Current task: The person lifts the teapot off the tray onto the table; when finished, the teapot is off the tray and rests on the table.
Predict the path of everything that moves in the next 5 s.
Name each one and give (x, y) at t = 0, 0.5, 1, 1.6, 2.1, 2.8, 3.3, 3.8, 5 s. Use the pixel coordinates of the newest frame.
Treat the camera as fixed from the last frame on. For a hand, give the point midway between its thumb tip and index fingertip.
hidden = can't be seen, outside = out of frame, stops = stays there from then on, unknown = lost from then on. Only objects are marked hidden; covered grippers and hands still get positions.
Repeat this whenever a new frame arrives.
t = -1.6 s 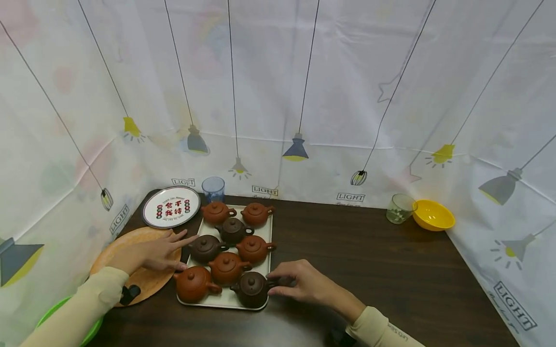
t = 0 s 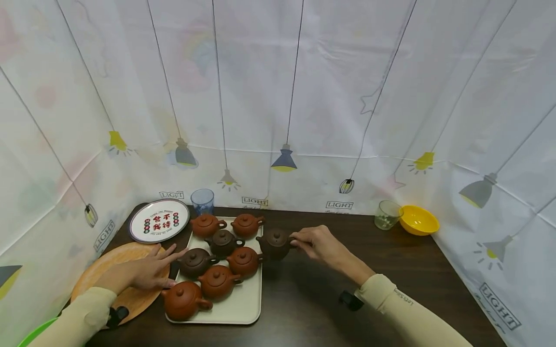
dark brown clay teapot: (275, 245) (286, 228) (284, 220) stops
right hand: (299, 239) (307, 226) (304, 216) (304, 218) (303, 216) (269, 216) (219, 280) (215, 306) (218, 302)

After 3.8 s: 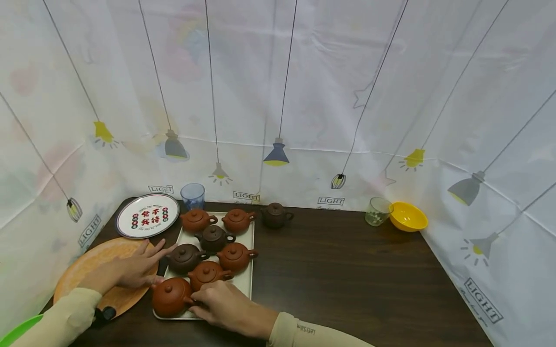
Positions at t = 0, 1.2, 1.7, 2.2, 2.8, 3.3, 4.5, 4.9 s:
round red clay teapot: (171, 297) (169, 298) (221, 267) (299, 223) (315, 220) stops
right hand: (204, 303) (207, 299) (255, 258) (326, 219) (340, 219) (338, 218) (326, 207) (285, 212)

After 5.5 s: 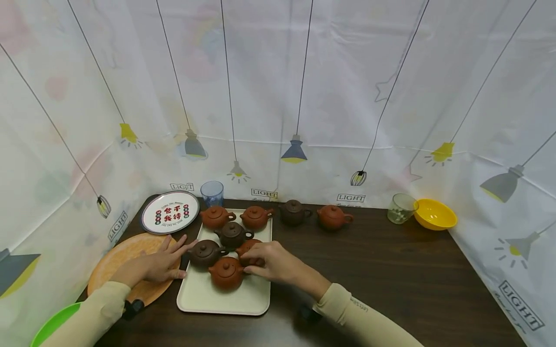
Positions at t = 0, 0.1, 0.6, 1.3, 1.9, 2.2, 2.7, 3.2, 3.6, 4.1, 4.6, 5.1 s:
red clay teapot: (227, 273) (227, 273) (227, 273) (227, 274) (264, 251) (303, 243) (357, 231) (378, 227) (373, 222) stops
right hand: (253, 261) (252, 265) (253, 272) (257, 273) (291, 244) (329, 236) (383, 224) (401, 224) (397, 220) (395, 218) (397, 217) (380, 206)

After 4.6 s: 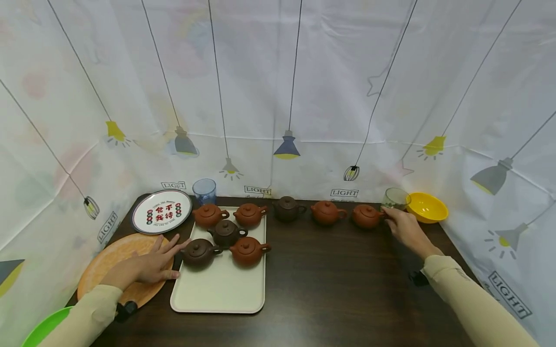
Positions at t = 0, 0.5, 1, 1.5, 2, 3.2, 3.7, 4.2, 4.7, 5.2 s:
red clay teapot: (247, 252) (247, 252) (247, 252) (245, 252) (246, 254) (279, 236) (285, 234) stops
right hand: (390, 212) (373, 201) (298, 225) (265, 249) (271, 246) (306, 228) (309, 230) (310, 229) (310, 230) (306, 222)

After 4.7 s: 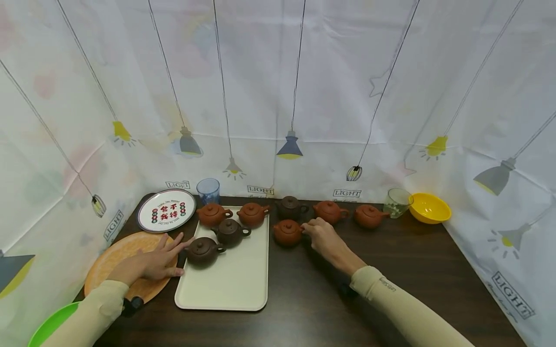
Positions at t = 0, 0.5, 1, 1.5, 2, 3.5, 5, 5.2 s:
flat dark brown clay teapot: (202, 252) (202, 252) (202, 252) (202, 252) (203, 251) (299, 222) (329, 238) (330, 238)
right hand: (312, 230) (308, 221) (259, 227) (228, 246) (228, 248) (324, 219) (353, 232) (352, 232)

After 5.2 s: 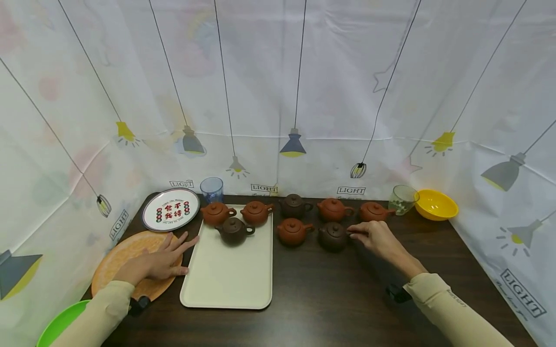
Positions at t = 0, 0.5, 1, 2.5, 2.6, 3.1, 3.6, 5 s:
dark brown clay teapot: (233, 230) (233, 230) (233, 230) (233, 230) (233, 231) (236, 230) (279, 218) (378, 239)
right hand: (356, 230) (356, 227) (317, 215) (256, 226) (256, 226) (260, 224) (303, 211) (404, 233)

